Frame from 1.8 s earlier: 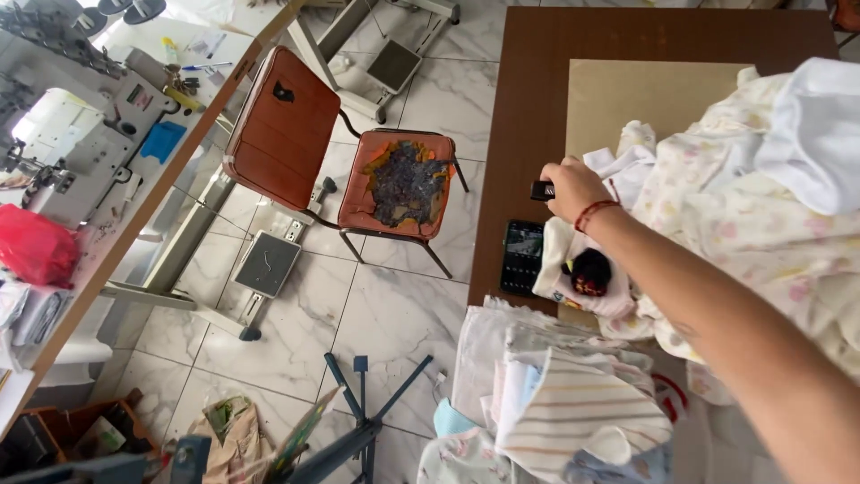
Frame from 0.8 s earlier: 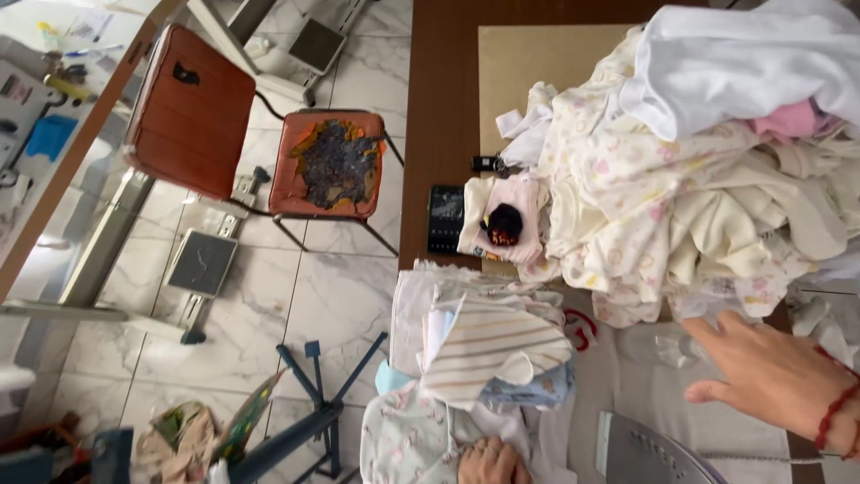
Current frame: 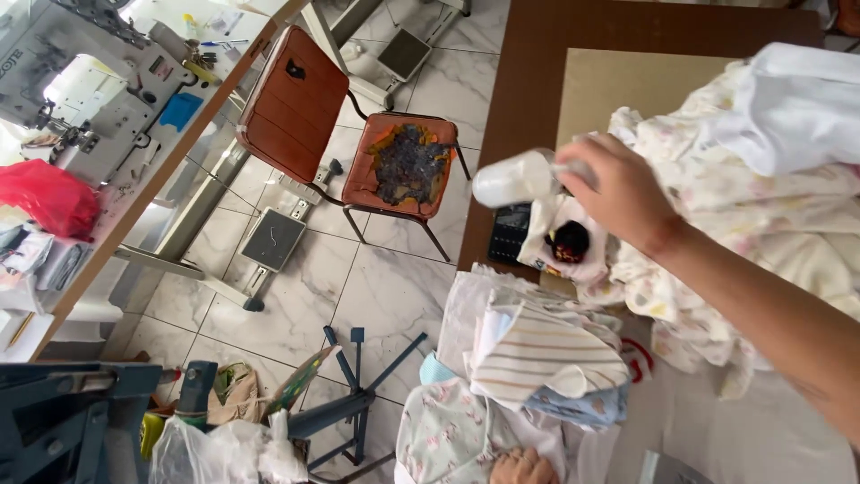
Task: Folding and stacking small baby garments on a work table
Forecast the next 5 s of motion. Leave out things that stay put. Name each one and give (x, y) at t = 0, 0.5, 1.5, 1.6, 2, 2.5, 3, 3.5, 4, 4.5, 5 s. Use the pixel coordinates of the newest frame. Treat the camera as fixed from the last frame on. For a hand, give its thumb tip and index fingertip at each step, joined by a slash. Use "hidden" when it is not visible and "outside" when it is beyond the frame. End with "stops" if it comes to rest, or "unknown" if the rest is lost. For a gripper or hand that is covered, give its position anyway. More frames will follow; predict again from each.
clear spray bottle: (521, 177) (512, 160) stops
stack of folded baby clothes with striped top: (548, 356) (548, 356) (546, 335) (549, 335) (556, 325) (518, 294) (527, 312) stops
red-handled scissors: (636, 360) (636, 360) (636, 360) (636, 360) (636, 360) (636, 360) (636, 360) (617, 342) (626, 314) stops
pale green printed baby top: (447, 433) (447, 433) (447, 433) (447, 433) (447, 433) (447, 433) (447, 433) (447, 433) (447, 433) (450, 435) (462, 445)
left hand: (550, 463)/(539, 471) (545, 459)/(533, 464) (483, 351)/(514, 345) (478, 351)/(512, 344) (483, 330)/(507, 339) (477, 334)/(497, 324) (461, 340)/(458, 343) (476, 412)/(466, 393) (495, 433)/(499, 415) (522, 479)/(526, 473) outside
right hand: (566, 178)/(566, 169) (504, 146)/(508, 98) (575, 337)/(602, 314) (575, 332)/(601, 314) (585, 325)/(594, 310) (554, 301)/(566, 273) (586, 306)/(591, 290) (630, 357)/(628, 337) (653, 317)/(644, 304) (622, 242)/(614, 239) outside

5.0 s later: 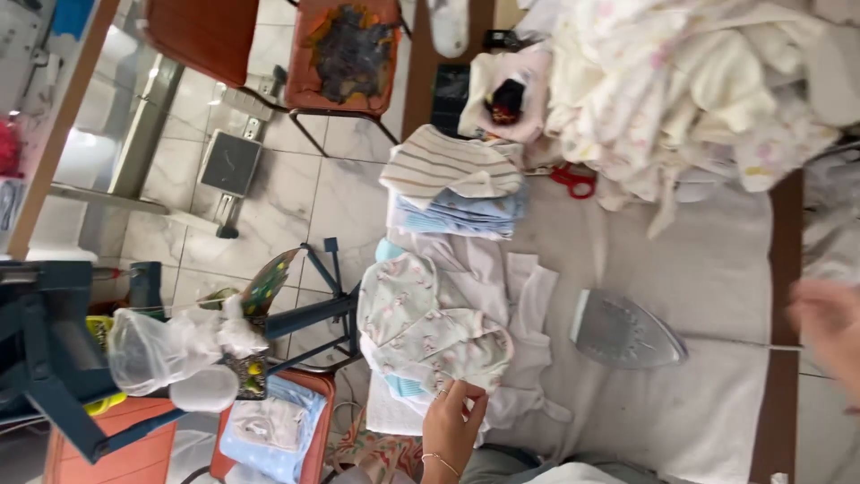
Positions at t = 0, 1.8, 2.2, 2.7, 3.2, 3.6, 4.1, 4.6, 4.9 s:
purple and white iron: (626, 331) hidden (804, 469) stops
pale green printed baby top: (430, 323) (444, 329) (444, 329) (444, 329) (438, 326) (532, 433) (707, 331) (649, 355) (636, 350)
left hand: (487, 400)/(483, 402) (767, 305)/(780, 253) (608, 471)/(611, 465) (513, 429)/(473, 376) (497, 401)/(488, 394) (478, 469)/(496, 439) (631, 340)/(577, 329) (587, 286)/(591, 289) (581, 396)/(592, 404)

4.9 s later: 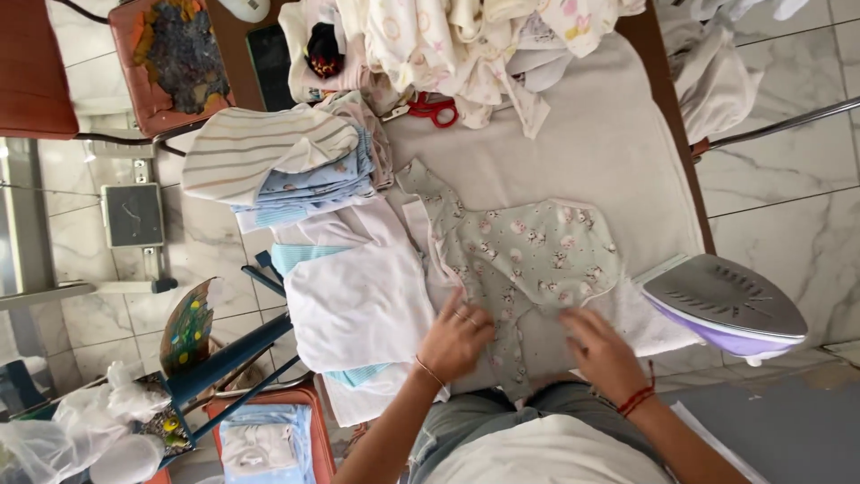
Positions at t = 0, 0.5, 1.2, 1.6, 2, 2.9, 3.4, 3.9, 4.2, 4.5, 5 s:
pale green printed baby top: (517, 255) (515, 258) (518, 263) (517, 254) (522, 248) (514, 248) (508, 254) (557, 261) (562, 259) (547, 263) (541, 259)
left hand: (481, 321)/(492, 325) (482, 354)/(494, 336) (495, 344)/(500, 341) (464, 292)/(454, 296) (492, 306)/(474, 293) (496, 305)/(492, 307) (448, 219)/(435, 224) (490, 281)/(490, 274) (500, 284)/(503, 278) (482, 277)/(474, 273) (477, 271)/(460, 260)
right hand: (561, 345)/(552, 330) (587, 308)/(578, 302) (590, 305)/(577, 298) (572, 278)/(575, 268) (523, 281)/(531, 282) (558, 261)/(567, 236) (555, 220)/(551, 214) (525, 257)/(526, 243) (537, 297)/(526, 288) (554, 289)/(540, 283) (529, 264)/(522, 250)

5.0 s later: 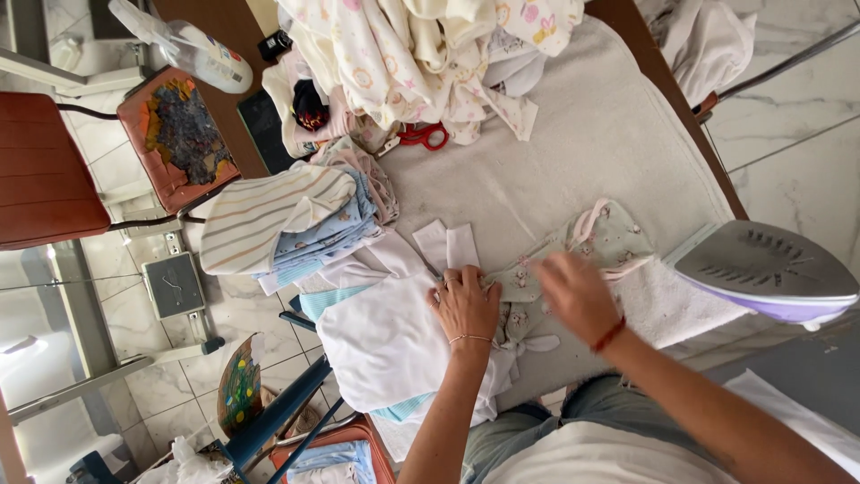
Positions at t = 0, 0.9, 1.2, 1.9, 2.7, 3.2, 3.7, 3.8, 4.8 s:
pale green printed baby top: (558, 262) (562, 271) (561, 261) (572, 256) (488, 415) outside outside stops
left hand: (496, 286)/(477, 279) (549, 240)/(548, 250) (526, 247)/(510, 238) (578, 270)/(550, 234) outside/(437, 443) outside outside outside (369, 442)/(377, 436)
right hand: (546, 270)/(536, 257) (570, 300)/(575, 263) (592, 277)/(592, 249) (593, 309)/(607, 296) (487, 405)/(488, 386) outside outside/(428, 477) outside (454, 425)/(441, 411)

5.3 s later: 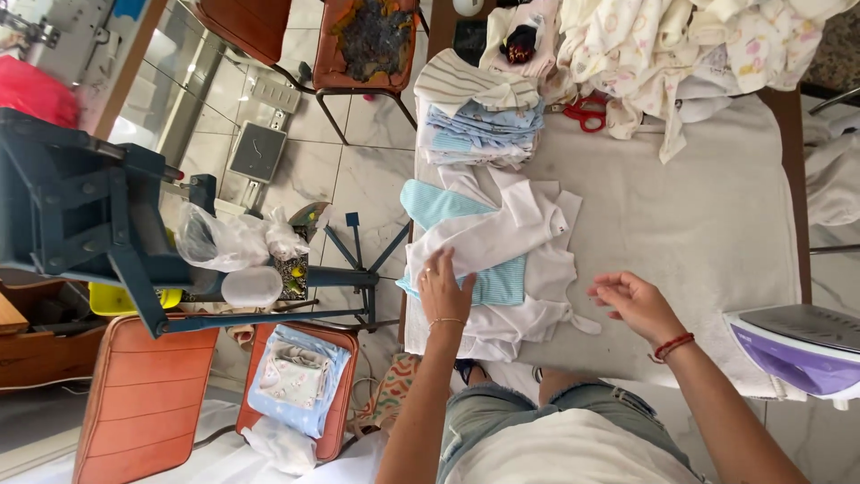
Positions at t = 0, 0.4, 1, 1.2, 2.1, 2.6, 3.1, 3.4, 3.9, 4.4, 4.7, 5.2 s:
white baby top with turquoise pocket: (490, 231) (509, 226) (477, 242) (524, 183) (511, 269) (506, 262) (505, 258) (503, 258) (515, 266) (520, 272) (520, 272) (511, 263)
left hand: (476, 277)/(453, 249) (492, 245)/(484, 235) (418, 223)/(433, 169) (420, 219)/(406, 206) (475, 296)/(462, 292) (494, 283)/(490, 274) (507, 292)/(493, 293) (521, 295)/(531, 269) (468, 254)/(462, 227) (461, 274)/(471, 276) (479, 298)/(480, 288) (538, 247)/(523, 228)
right hand: (601, 288)/(596, 279) (555, 245)/(567, 218) (549, 173)/(524, 138) (589, 162)/(587, 126) (575, 290)/(575, 256) (562, 300)/(550, 294) (571, 288)/(565, 280) (581, 290)/(571, 285) (548, 213)/(561, 199) (586, 289)/(590, 276) (584, 281)/(584, 274) (571, 273)/(568, 262)

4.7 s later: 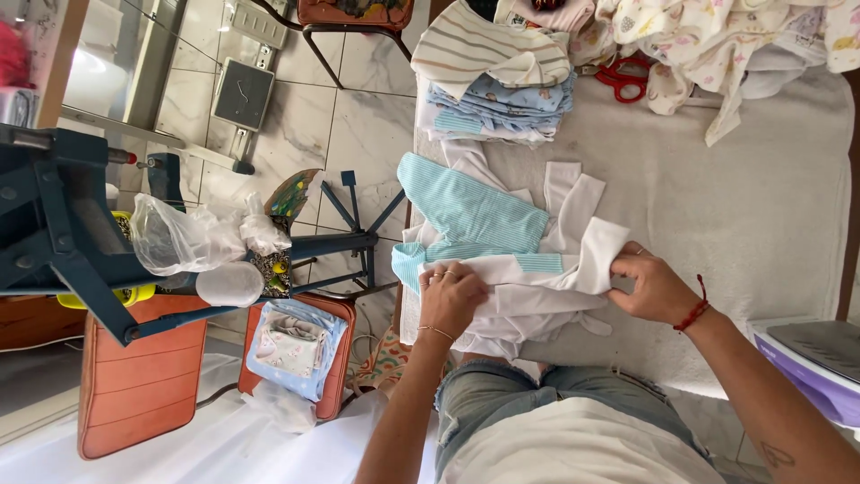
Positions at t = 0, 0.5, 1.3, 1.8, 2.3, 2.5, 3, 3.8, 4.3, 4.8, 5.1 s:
white baby top with turquoise pocket: (531, 277) (522, 274) (494, 282) (508, 284) (516, 279) stops
turquoise striped baby pants: (465, 212) (465, 212) (465, 212) (465, 212) (465, 212) (472, 208) (448, 205) hidden hidden hidden hidden
left hand: (482, 299)/(484, 288) (556, 258)/(539, 230) (557, 285)/(550, 245) (538, 282)/(526, 244) (475, 271)/(451, 257) (468, 266)/(462, 247) (515, 278)/(507, 260) (449, 210)/(461, 199) (552, 311)/(515, 141) (520, 292)/(476, 210) (529, 281)/(501, 255)
right hand: (603, 290)/(604, 283) (590, 282)/(588, 270) (559, 258)/(568, 262) (542, 277)/(542, 242) (553, 262)/(567, 235) (525, 221)/(539, 202) (515, 184)/(531, 180) (610, 194)/(611, 164) (624, 345)/(555, 205) (555, 235)/(559, 220) (537, 299)/(575, 212)

